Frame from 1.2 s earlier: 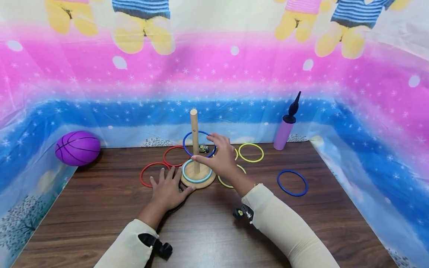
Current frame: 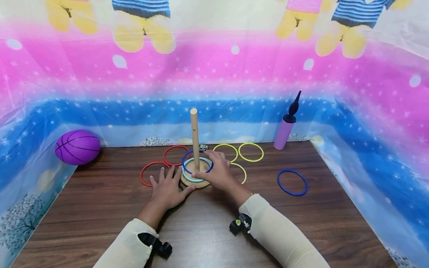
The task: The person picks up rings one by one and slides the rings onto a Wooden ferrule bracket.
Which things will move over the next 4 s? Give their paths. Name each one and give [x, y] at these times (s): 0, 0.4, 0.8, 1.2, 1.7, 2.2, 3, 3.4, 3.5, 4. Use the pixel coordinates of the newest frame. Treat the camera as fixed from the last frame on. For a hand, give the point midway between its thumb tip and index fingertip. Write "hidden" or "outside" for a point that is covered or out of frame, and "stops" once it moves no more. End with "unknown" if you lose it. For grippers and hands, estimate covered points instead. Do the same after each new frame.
right hand: [195, 161] [194, 164] [195, 164] [195, 165] [195, 166] [194, 166] [194, 167] [195, 166] [197, 166] [210, 168]

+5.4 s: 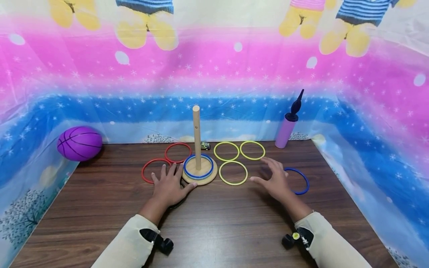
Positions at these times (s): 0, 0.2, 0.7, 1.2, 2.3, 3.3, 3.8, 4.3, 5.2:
blue plastic ring: [294, 181] [294, 181] [294, 181] [294, 181] [294, 181] [294, 181] [294, 179] [292, 176] [278, 157]
right hand: [249, 167] [255, 167] [267, 169] [275, 170] [282, 175] [283, 177] [283, 175] [281, 173] [268, 156]

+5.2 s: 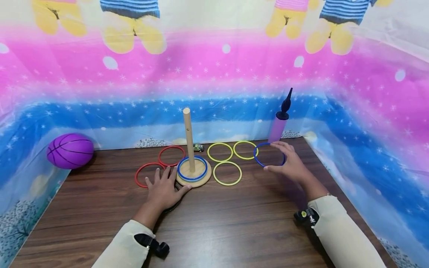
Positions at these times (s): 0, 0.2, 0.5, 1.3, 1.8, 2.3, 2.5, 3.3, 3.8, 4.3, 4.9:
blue plastic ring: [269, 156] [264, 151] [250, 142] [223, 122] [208, 113] [195, 116] [195, 120] [192, 152] [192, 164] [192, 167] [192, 167]
right hand: [261, 155] [256, 151] [243, 142] [217, 125] [202, 116] [191, 117] [190, 120] [188, 150] [188, 160] [187, 163] [187, 164]

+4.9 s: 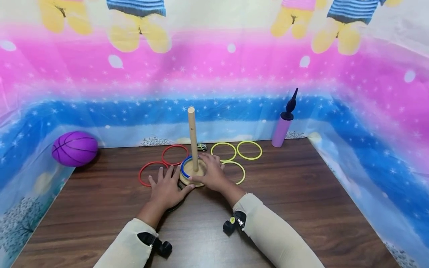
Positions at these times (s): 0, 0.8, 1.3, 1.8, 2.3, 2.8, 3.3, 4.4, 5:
yellow plastic ring: [231, 173] [231, 173] [231, 173] [231, 173] [231, 173] [230, 175] [230, 175] [235, 153] [235, 135]
right hand: [190, 164] [192, 164] [208, 165] [222, 169] [226, 171] [226, 174] [226, 174] [232, 154] [232, 137]

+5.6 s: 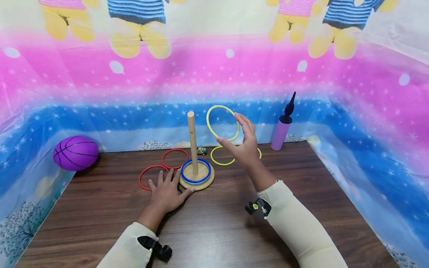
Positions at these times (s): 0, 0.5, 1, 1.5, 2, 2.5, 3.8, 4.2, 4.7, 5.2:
yellow plastic ring: [223, 123] [203, 121] [196, 133] [196, 151] [195, 162] [195, 167] stops
right hand: [221, 125] [204, 123] [196, 134] [196, 150] [195, 161] [196, 165] [194, 168] [197, 166] [209, 158] [220, 154]

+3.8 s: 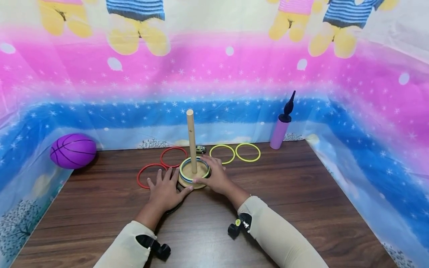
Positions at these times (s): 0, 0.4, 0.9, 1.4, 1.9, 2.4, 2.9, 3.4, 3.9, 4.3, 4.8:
right hand: [193, 167] [196, 165] [208, 157] [219, 153] [223, 151] [223, 153] [221, 155] stops

